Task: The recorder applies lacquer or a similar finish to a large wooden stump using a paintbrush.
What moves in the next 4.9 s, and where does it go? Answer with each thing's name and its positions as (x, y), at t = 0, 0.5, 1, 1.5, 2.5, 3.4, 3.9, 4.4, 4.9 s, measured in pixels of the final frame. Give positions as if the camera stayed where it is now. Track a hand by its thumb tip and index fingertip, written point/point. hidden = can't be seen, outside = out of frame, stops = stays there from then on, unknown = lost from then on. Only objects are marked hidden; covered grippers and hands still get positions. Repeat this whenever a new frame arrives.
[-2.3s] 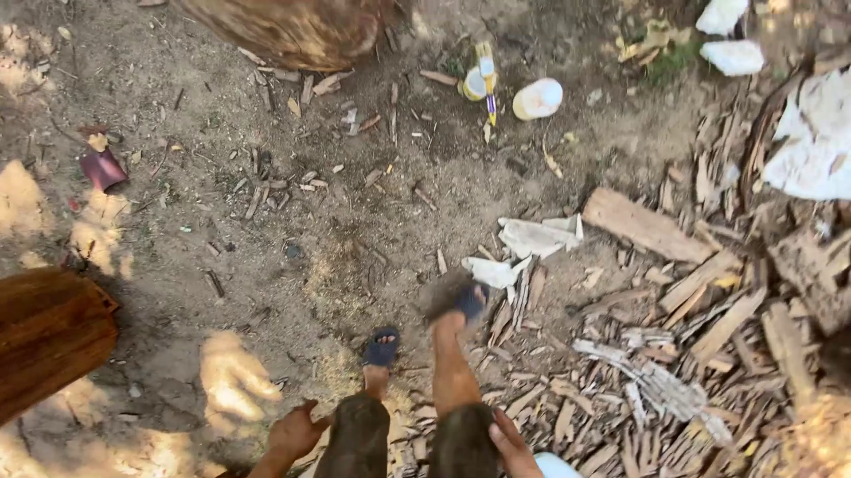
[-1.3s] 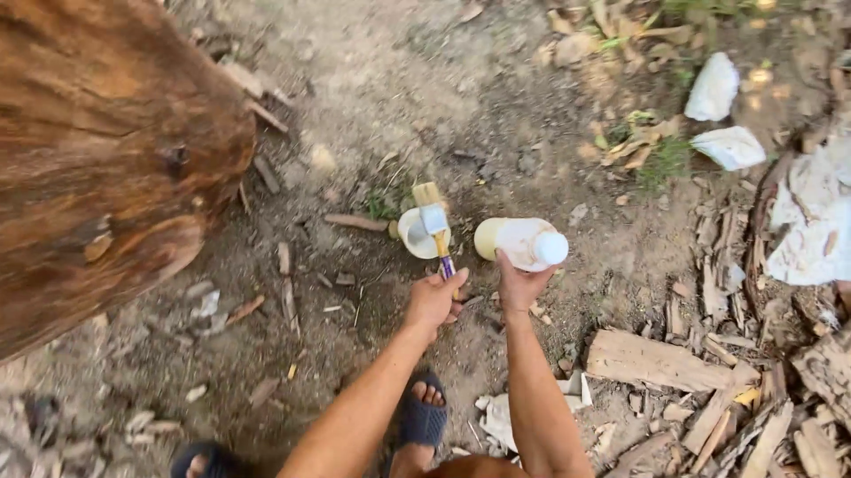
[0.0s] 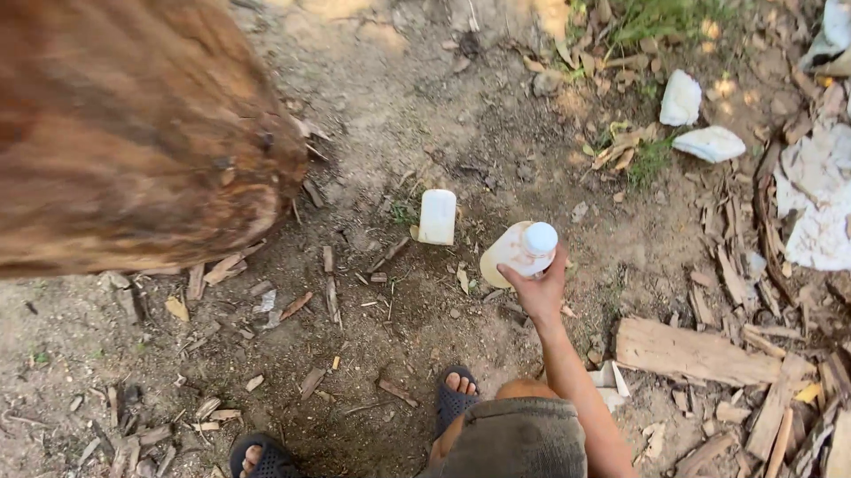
white plastic cup with yellow label: (437, 216) (442, 236) (427, 238) (430, 290) hidden (445, 285) stops
white plastic bottle: (516, 254) (516, 262) (528, 247) (559, 256) (464, 253) (530, 244) (473, 248) (417, 263) (429, 279)
white bottle cap: (540, 239) (539, 263) (549, 245) (601, 230) (512, 215) (576, 222) (501, 215) (439, 248) (456, 262)
left hand: (142, 368)/(149, 314) (440, 228)/(465, 219) (407, 258)/(433, 218) (417, 311)/(415, 256) (399, 306)/(381, 252) (273, 239)/(158, 286) (463, 325)/(434, 234) (424, 313)/(395, 237) (425, 308)/(403, 254)
right hand: (501, 268)/(542, 240) (493, 301)/(541, 274) (494, 294)/(537, 261) (530, 283)/(586, 260) (467, 279)/(485, 238) (525, 258)/(560, 223) (477, 285)/(502, 234) (482, 290)/(469, 200) (459, 266)/(479, 255)

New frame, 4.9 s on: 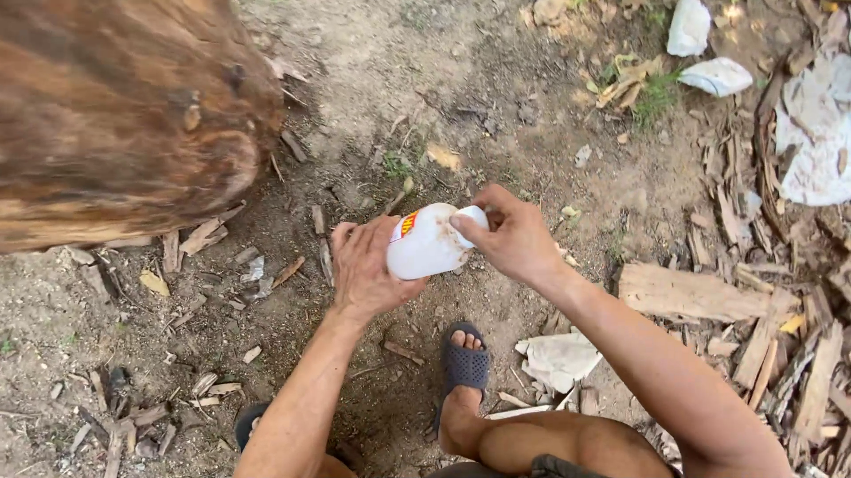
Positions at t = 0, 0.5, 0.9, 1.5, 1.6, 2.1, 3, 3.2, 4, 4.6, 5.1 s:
white plastic bottle: (428, 242) (400, 251) (387, 250) (388, 259) (388, 263) (398, 264) (382, 274) (380, 277) (374, 278) (381, 275) (389, 263)
white bottle cap: (471, 223) (448, 240) (437, 236) (441, 234) (438, 240) (450, 246) (499, 198) (496, 199) (496, 197) (485, 211) (453, 245)
left hand: (422, 272)/(395, 215) (396, 291)/(387, 223) (390, 282)/(379, 219) (389, 298)/(380, 233) (383, 299)/(379, 233) (393, 305)/(387, 237) (379, 314)/(364, 262) (377, 317)/(358, 271) (368, 323)/(352, 274) (374, 317)/(361, 258) (377, 303)/(372, 236)
right hand: (458, 225)/(479, 212) (453, 269)/(430, 231) (437, 247)/(451, 225) (463, 253)/(435, 238) (460, 254)/(439, 245) (448, 256)/(454, 239) (501, 215)/(497, 183) (497, 216)/(494, 184) (492, 213)/(493, 182) (486, 226)/(483, 192) (459, 274)/(446, 231)

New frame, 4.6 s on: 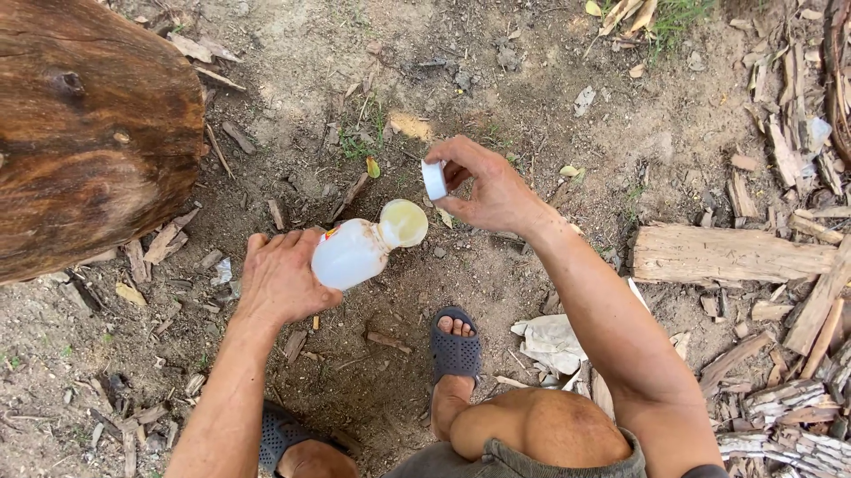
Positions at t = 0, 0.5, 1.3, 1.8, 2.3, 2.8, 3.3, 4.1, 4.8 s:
white plastic cup with yellow label: (404, 223) (404, 223) (404, 223) (404, 223) (404, 223) (404, 223) (402, 208) (31, 398) hidden
white plastic bottle: (351, 254) (351, 243) (434, 133) (511, 116) (484, 85) (479, 70) (479, 92) stops
white bottle cap: (435, 179) (398, 222) (485, 127) (554, 109) (506, 70) (501, 66) hidden hidden (513, 86)
left hand: (334, 303)/(317, 241) (329, 290)/(318, 219) (403, 168)/(409, 105) (484, 144)/(499, 81) (476, 130)/(479, 61) (366, 142)/(378, 126) (405, 230)/(374, 192) (102, 454)/outside unknown
right hand: (440, 196)/(427, 158) (408, 254)/(390, 208) (509, 136)/(519, 153) (566, 103)/(590, 65) (502, 83)/(524, 46) (483, 87)/(520, 69) (425, 44)/outside unknown

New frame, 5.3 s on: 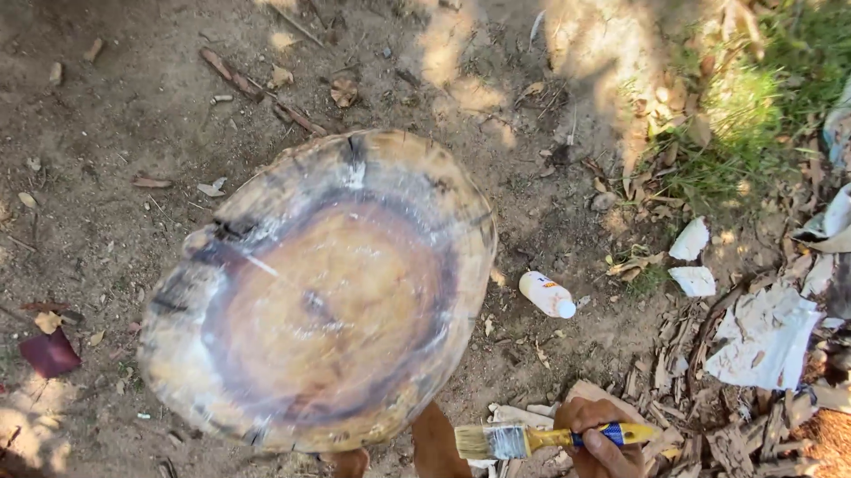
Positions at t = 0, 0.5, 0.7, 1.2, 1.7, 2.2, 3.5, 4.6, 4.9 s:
paintbrush with yellow and blue handle: (552, 438) (482, 446) (445, 474) outside outside (194, 470) (342, 316) outside (264, 432)
right hand: (596, 433)/(582, 424) (574, 404)/(551, 413) (520, 460)/(501, 444) outside outside (247, 471)/outside (350, 365)/(344, 362) outside (283, 440)/(275, 436)

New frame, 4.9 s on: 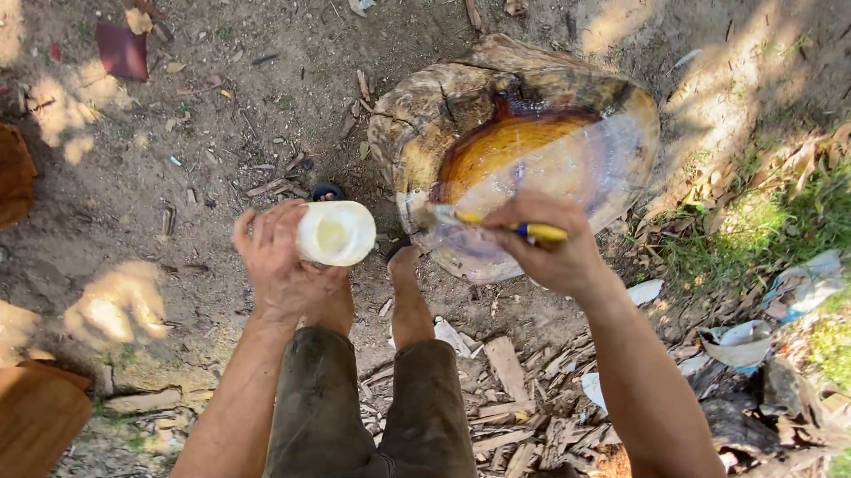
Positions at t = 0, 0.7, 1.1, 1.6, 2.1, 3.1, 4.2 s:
paintbrush with yellow and blue handle: (485, 223) (490, 255) (484, 301) (502, 235) (493, 278) (536, 175) (641, 321)
white plastic cup with yellow label: (334, 234) (310, 274) (314, 264) (320, 258) (311, 253) (300, 235) (446, 221)
left hand: (350, 255)/(306, 210) (332, 289)/(282, 252) (340, 278)/(290, 241) (349, 274)/(305, 235) (343, 268)/(298, 230) (334, 254)/(284, 211) (434, 230)/(437, 171)
right hand: (495, 234)/(494, 229) (503, 286)/(498, 283) (496, 333)/(486, 326) (527, 256)/(513, 243) (519, 286)/(515, 283) (543, 200)/(534, 199) (682, 325)/(682, 311)

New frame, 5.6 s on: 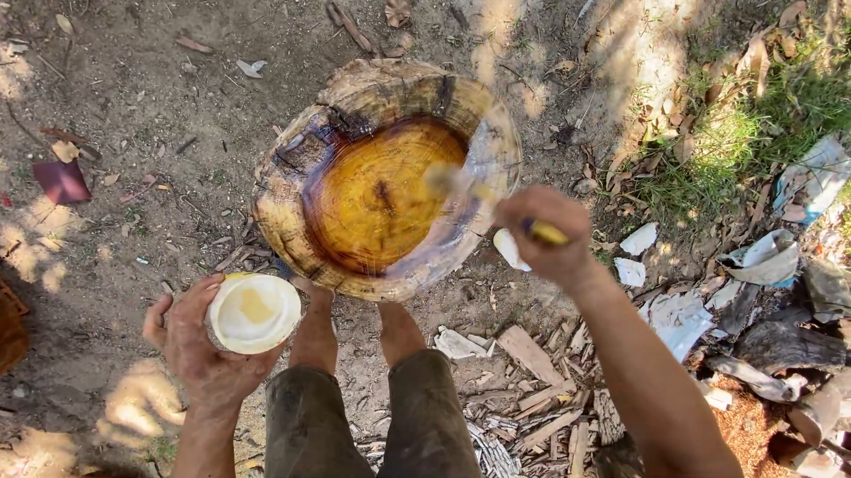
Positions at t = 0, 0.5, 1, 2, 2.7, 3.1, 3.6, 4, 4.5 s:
paintbrush with yellow and blue handle: (489, 199) (440, 238) (349, 187) (492, 201) (478, 283) (550, 159) (524, 368) (495, 370) (496, 261)
white plastic cup with yellow label: (253, 312) (254, 317) (228, 319) (214, 322) (277, 316) (308, 322) (386, 318) (409, 324) (281, 322)
left hand: (290, 319)/(218, 287) (286, 325)/(221, 296) (277, 325)/(196, 298) (263, 331)/(182, 299) (316, 324)/(247, 292) (343, 334)/(282, 296) (400, 330)/(362, 290) (398, 335)/(391, 293) (302, 324)/(254, 300)
right hand: (493, 231)/(494, 240) (453, 271)/(446, 274) (361, 226)/(355, 219) (499, 222)/(498, 220) (499, 302)/(482, 294) (552, 180)/(549, 186) (532, 374)/(531, 368) (497, 394)/(496, 384) (502, 285)/(502, 281)

